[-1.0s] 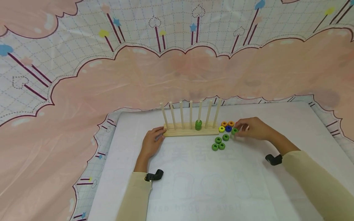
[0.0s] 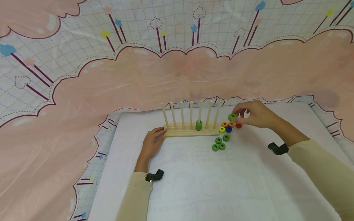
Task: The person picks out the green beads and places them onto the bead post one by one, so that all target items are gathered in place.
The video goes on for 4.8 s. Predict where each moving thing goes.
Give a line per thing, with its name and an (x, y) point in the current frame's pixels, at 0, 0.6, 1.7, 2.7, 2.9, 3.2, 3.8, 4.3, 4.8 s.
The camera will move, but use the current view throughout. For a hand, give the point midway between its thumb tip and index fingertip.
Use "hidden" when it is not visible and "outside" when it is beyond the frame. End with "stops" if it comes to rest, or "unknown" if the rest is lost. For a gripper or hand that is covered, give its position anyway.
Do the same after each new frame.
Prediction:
green wooden bead: (232, 117) (224, 105) (203, 98) (201, 102) (201, 102) (201, 102) (200, 106) (199, 120) (199, 120)
right hand: (228, 119) (221, 107) (199, 100) (196, 105) (196, 104) (197, 104) (198, 104) (207, 104) (220, 113)

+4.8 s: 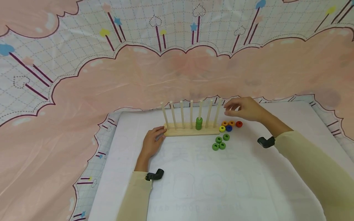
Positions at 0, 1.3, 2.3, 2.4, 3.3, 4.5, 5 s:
green wooden bead: (226, 137) (226, 137) (226, 137) (226, 137) (228, 134) (230, 119) (229, 109)
right hand: (221, 112) (224, 132) (221, 138) (221, 138) (224, 136) (225, 119) (226, 109)

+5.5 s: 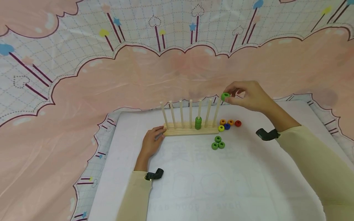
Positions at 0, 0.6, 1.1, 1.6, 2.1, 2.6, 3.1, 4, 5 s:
green wooden bead: (225, 96) (210, 92) (203, 95) (201, 97) (200, 101) (200, 101) (201, 101) (199, 117) (199, 117)
right hand: (220, 97) (206, 93) (198, 96) (197, 99) (195, 103) (195, 102) (196, 102) (201, 103) (219, 118)

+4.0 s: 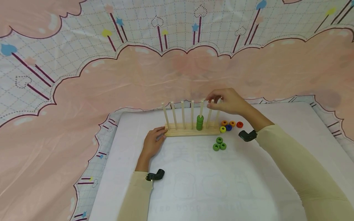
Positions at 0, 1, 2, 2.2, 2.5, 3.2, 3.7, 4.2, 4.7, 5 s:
green wooden bead: (223, 146) (223, 146) (223, 146) (223, 146) (223, 146) (224, 146) (224, 146) (226, 141) (230, 130) (232, 123)
right hand: (203, 104) (221, 119) (219, 142) (219, 144) (218, 145) (218, 148) (219, 148) (220, 142) (225, 131) (226, 125)

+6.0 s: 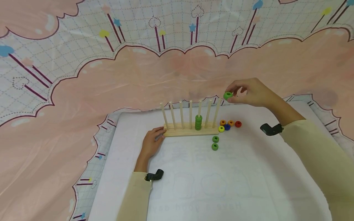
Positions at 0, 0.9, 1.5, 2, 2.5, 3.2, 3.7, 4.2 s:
green wooden bead: (228, 95) (203, 97) (201, 101) (201, 102) (200, 102) (199, 115) stops
right hand: (223, 97) (198, 100) (196, 104) (196, 105) (196, 105) (201, 104) (214, 110) (215, 124)

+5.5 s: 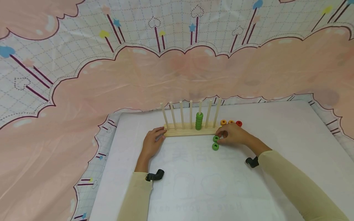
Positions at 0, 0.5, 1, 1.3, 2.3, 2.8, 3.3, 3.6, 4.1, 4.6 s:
green wooden bead: (216, 139) (218, 137) (221, 129) (224, 122) (216, 99) (203, 97) (200, 101) (200, 103) (200, 102) (199, 111)
right hand: (212, 140) (214, 139) (218, 130) (221, 123) (212, 101) (200, 99) (196, 104) (196, 104) (196, 104) (199, 103)

